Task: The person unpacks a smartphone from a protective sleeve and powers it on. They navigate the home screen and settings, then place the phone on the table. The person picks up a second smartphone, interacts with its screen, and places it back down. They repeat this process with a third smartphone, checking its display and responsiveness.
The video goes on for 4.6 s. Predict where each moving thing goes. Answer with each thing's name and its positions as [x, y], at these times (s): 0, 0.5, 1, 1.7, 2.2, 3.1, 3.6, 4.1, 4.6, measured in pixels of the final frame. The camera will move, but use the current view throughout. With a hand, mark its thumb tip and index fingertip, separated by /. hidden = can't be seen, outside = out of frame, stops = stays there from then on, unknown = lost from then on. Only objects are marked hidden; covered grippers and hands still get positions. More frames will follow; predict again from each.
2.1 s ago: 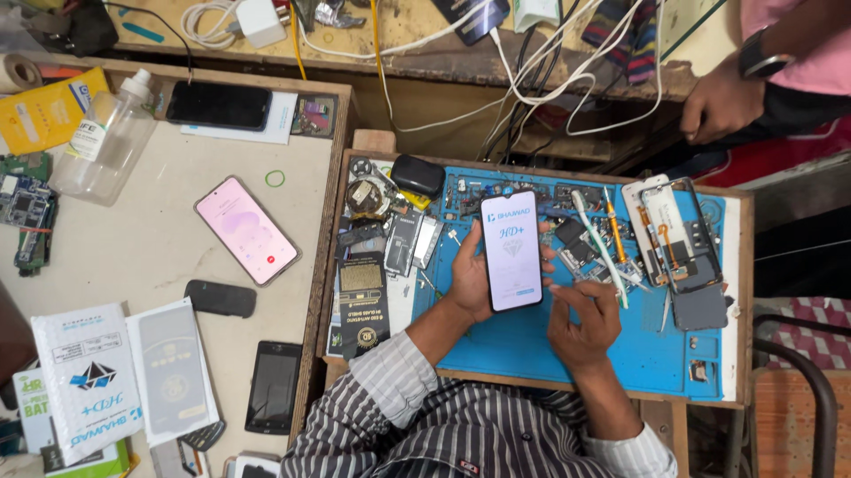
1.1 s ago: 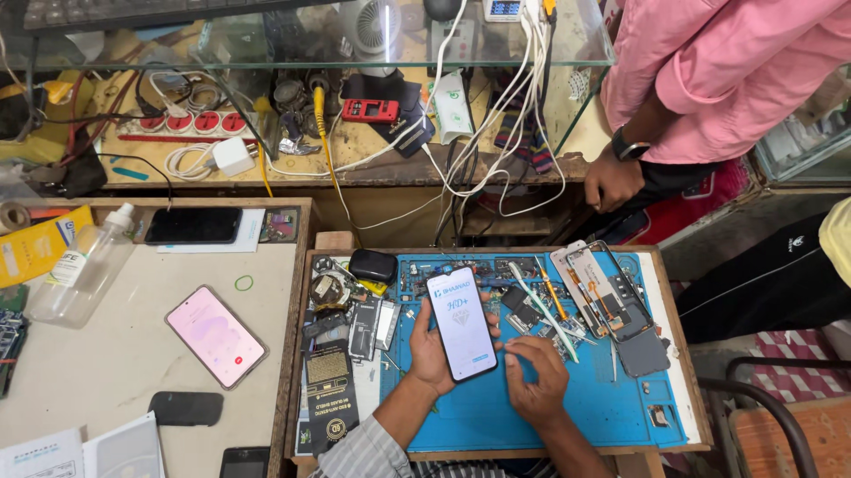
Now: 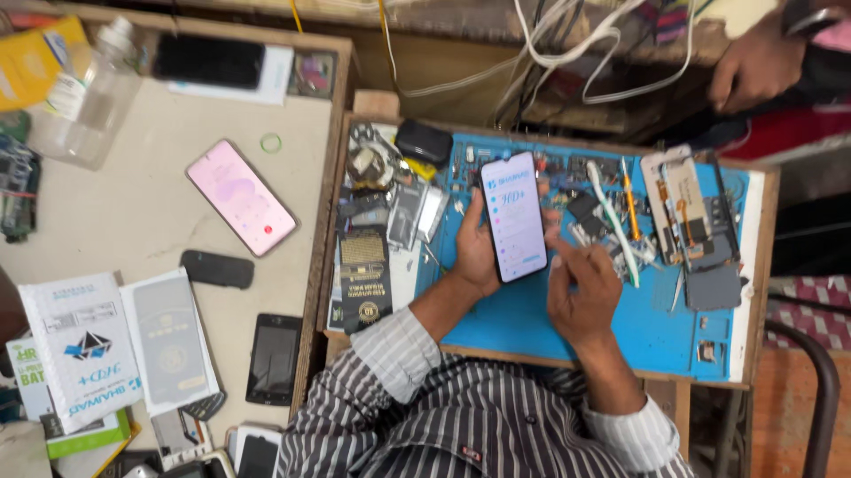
right hand: [560, 250]/[553, 232] [563, 266]/[553, 250] [557, 274]/[544, 260] [530, 264]/[546, 234] [532, 290]/[557, 247] [505, 310]/[526, 244] [509, 305]/[529, 227] [496, 320]/[515, 241] [505, 323]/[519, 245]

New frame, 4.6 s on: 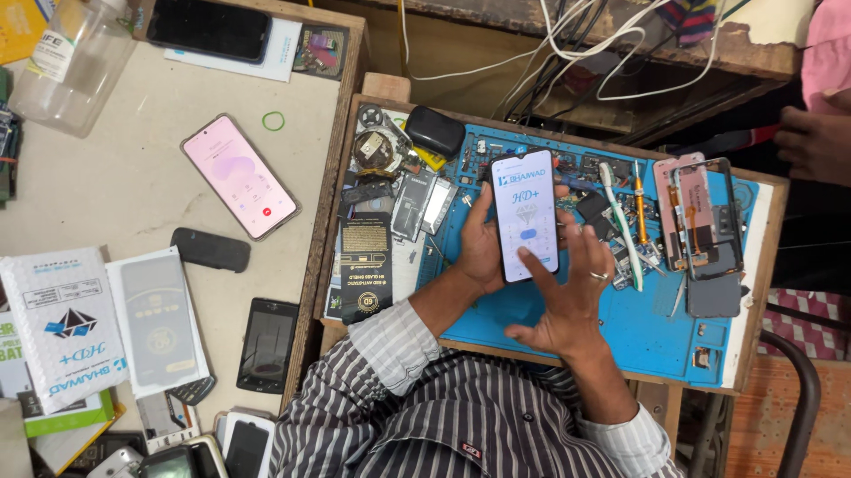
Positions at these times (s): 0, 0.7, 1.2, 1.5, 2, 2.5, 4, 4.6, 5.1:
smartphone with blue-printed screen film: [527, 215] [529, 212] [530, 215] [559, 231] [561, 251] [558, 243] stops
smartphone with pink call screen: [239, 175] [239, 175] [239, 175] [239, 175] [213, 171] [223, 164] [215, 171] stops
left hand: [478, 181]/[550, 176] [481, 179]/[550, 168] [484, 177]/[563, 183] [525, 194]/[580, 195] [322, 157]/[249, 111] [222, 178]/[165, 123] [216, 225]/[253, 192] [197, 230]/[219, 189] [208, 213]/[215, 199]
right hand: [504, 325]/[522, 247] [505, 328]/[518, 257] [551, 306]/[569, 252] [584, 276]/[561, 243] [589, 279]/[562, 254] [598, 268]/[562, 244] stops

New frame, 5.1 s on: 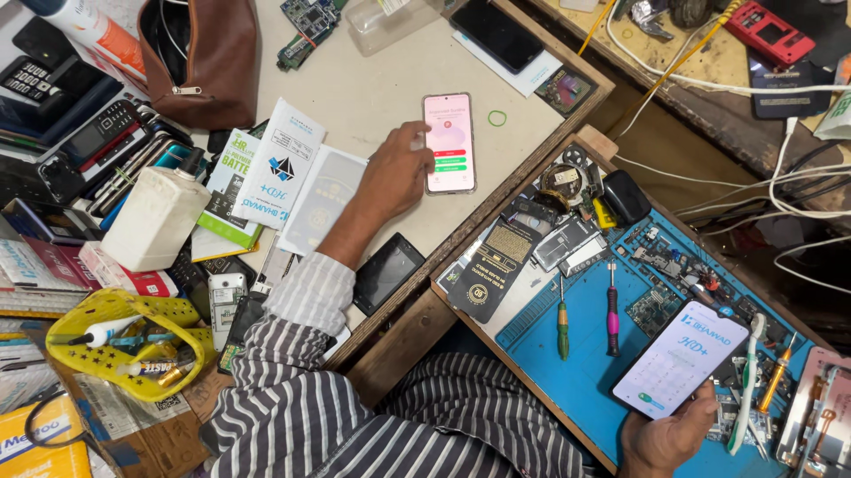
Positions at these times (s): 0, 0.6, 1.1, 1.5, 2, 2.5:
smartphone with blue-printed screen film: [681, 360] [670, 353] [664, 351] [671, 356] stops
smartphone with pink call screen: [449, 142] [439, 133] [461, 194] [530, 232] [538, 242] [528, 233]
left hand: [425, 166]/[435, 161] [455, 144]/[400, 110] [459, 202]/[458, 171] [473, 205]/[558, 194] [490, 204]/[563, 201] [544, 249]/[536, 215]
right hand: [720, 404]/[688, 361] [707, 388]/[684, 350] [703, 388]/[677, 347] [710, 398]/[680, 355] [711, 403]/[677, 360] [715, 406]/[679, 362]

